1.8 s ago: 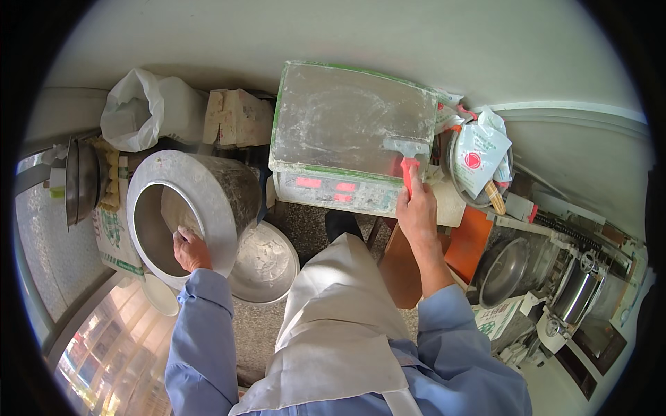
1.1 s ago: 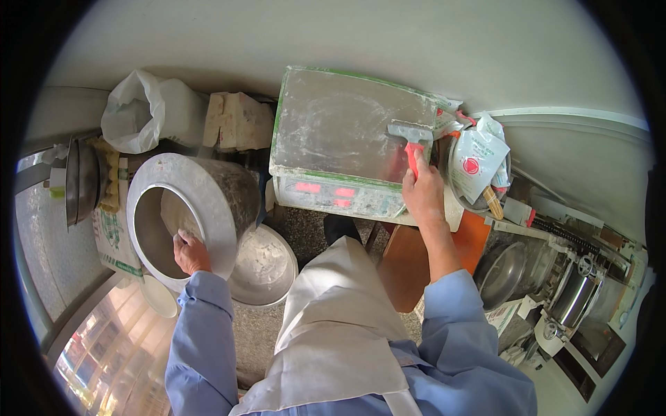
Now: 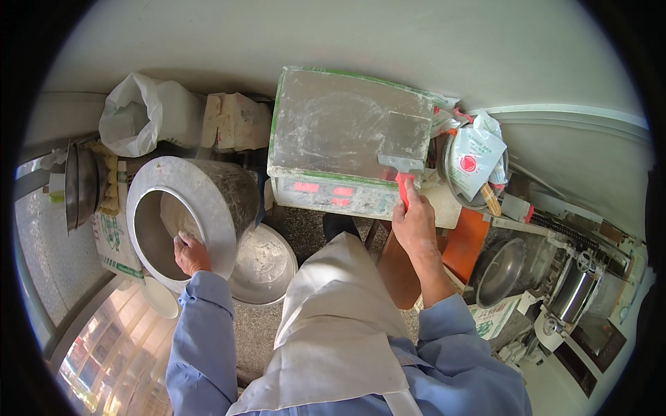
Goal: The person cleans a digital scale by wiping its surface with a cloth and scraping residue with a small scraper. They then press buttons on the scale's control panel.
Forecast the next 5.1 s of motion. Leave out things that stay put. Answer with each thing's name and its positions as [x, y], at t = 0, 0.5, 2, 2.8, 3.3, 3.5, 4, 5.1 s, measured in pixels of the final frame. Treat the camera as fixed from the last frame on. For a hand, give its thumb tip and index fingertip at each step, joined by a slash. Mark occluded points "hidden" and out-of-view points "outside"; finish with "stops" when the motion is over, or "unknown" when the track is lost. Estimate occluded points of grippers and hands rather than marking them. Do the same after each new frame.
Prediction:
red-handled metal scraper: [403, 177] [406, 166] [424, 184] [449, 157] [448, 153] [449, 153] [446, 152] [407, 140]
right hand: [402, 201]/[409, 179] [405, 195]/[413, 168] [436, 206]/[440, 183] [470, 169]/[466, 151] [471, 165]/[467, 149] [470, 165]/[466, 148] [469, 164]/[465, 147] [431, 151]/[425, 132]

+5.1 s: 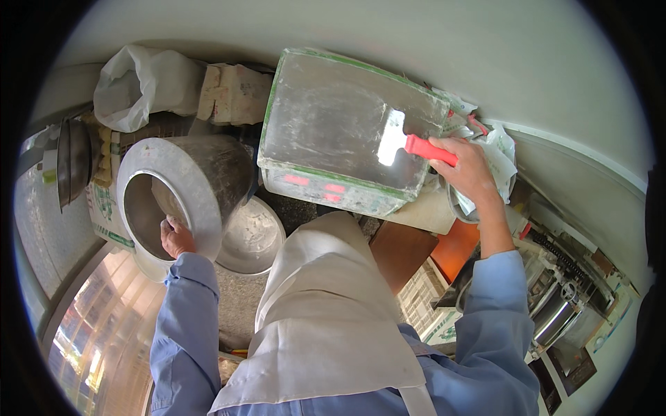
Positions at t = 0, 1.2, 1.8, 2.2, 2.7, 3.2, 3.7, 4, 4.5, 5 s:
red-handled metal scraper: [412, 145] [448, 143] [429, 149] [433, 140] [437, 134] [453, 138] [459, 136] [461, 135] [456, 133] [453, 131]
right hand: [435, 160]/[433, 139] [463, 166]/[470, 152] [434, 173]/[444, 162] [441, 161]/[450, 151] [447, 157]/[455, 146] [479, 148]/[482, 148] [488, 139]/[490, 141] [489, 136]/[491, 138] [483, 133]/[485, 135] [481, 130]/[482, 132]

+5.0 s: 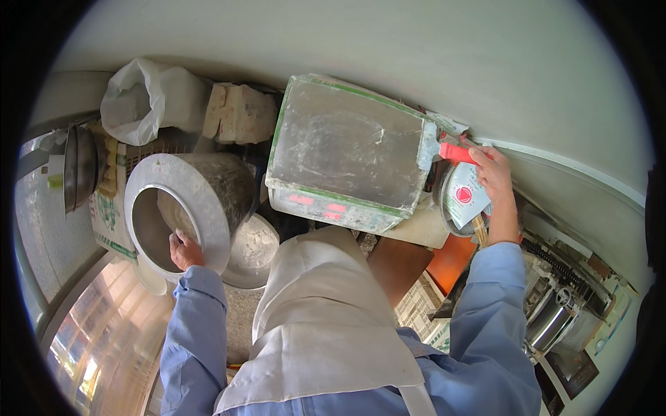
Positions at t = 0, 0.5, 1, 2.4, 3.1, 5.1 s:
red-handled metal scraper: [445, 151] [442, 148] [436, 147] [399, 121] [363, 104] [348, 98]
right hand: [471, 149]/[472, 151] [468, 143]/[470, 146] [461, 145]/[463, 146] [427, 109]/[433, 110] [389, 88]/[398, 90] [352, 82]/[372, 80]

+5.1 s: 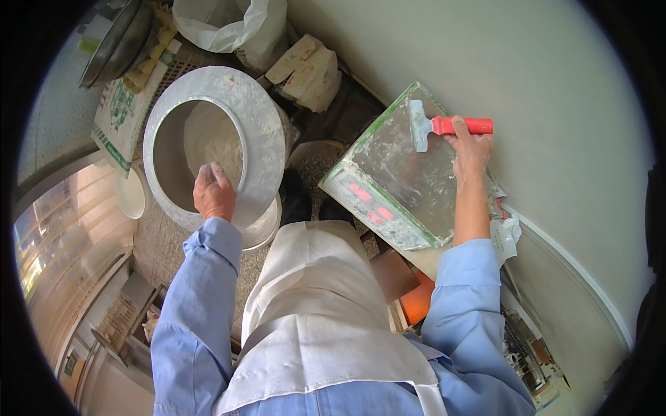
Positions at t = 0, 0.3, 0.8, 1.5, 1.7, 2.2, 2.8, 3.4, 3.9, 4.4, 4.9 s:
red-handled metal scraper: [441, 126] [429, 136] [419, 143] [406, 150] [410, 147] [405, 152] [409, 159] [480, 183] [475, 216] [461, 187] [433, 159]
right hand: [455, 116]/[467, 123] [441, 126]/[451, 128] [431, 130]/[444, 127] [416, 134]/[431, 127] [414, 134]/[426, 128] [406, 142]/[419, 131] [412, 149]/[422, 141] [503, 184]/[502, 180] [488, 221]/[490, 219] [477, 196]/[478, 194] [454, 166]/[456, 166]

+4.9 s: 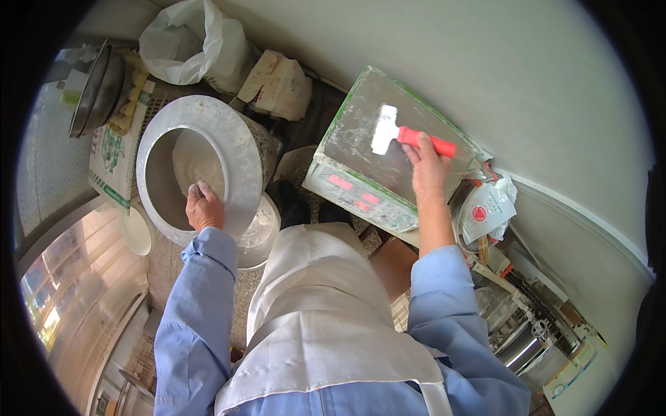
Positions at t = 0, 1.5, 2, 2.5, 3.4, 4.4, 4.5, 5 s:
red-handled metal scraper: [406, 136] [466, 259] [498, 253] [484, 246] [449, 247] stops
green-edged steel scale tray: [398, 145] [398, 145] [398, 145] [398, 145] [398, 145] [398, 145] [393, 135] [405, 126]
small crumpled white cloth: hidden [445, 207] [445, 207] [445, 207] [445, 207] [441, 206] [441, 201] [458, 195]
left hand: [201, 181]/[202, 187] [195, 175]/[192, 179] [191, 172]/[189, 176] [192, 170]/[191, 176] [191, 167]/[189, 173] [297, 122]/[298, 118] [311, 111]/[313, 116] [314, 102]/[328, 110]
right hand: [428, 138]/[431, 138] [471, 262]/[469, 256] [475, 247]/[485, 242] [458, 249]/[468, 240] [438, 247]/[453, 233] [450, 190]/[448, 190] [449, 185]/[445, 183] [465, 180]/[458, 173]

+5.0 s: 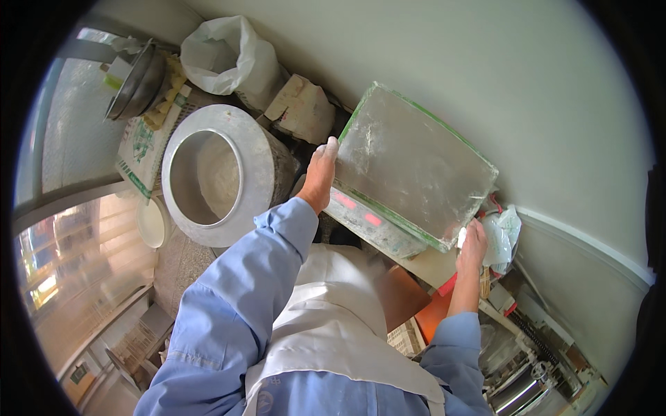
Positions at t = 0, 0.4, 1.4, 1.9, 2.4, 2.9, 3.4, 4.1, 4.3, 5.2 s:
green-edged steel scale tray: [414, 166] [363, 159] [155, 231] [173, 249] [110, 264] [188, 258] [218, 259] [216, 256] [217, 258] [235, 248]
small crumpled white cloth: [462, 237] [450, 235] [132, 306] [85, 284] [43, 256] [205, 226] [222, 238] [208, 328] [191, 307] [198, 196]
left hand: [329, 137]/[342, 145] [244, 166]/[273, 161] [198, 317]/[213, 302] [171, 294]/[133, 282] [114, 306]/[113, 300] [176, 313]/[181, 301] [208, 308]/[213, 296] [205, 318]/[214, 292] [213, 319]/[219, 294] [227, 305]/[229, 291]
right hand: [471, 222]/[466, 215] [458, 199]/[453, 188] [153, 262]/[150, 261] [166, 256]/[158, 254] [54, 246]/[59, 220] [201, 197]/[206, 185] [240, 217]/[232, 212] [225, 307]/[217, 310] [203, 291]/[203, 291] [216, 195]/[215, 193]

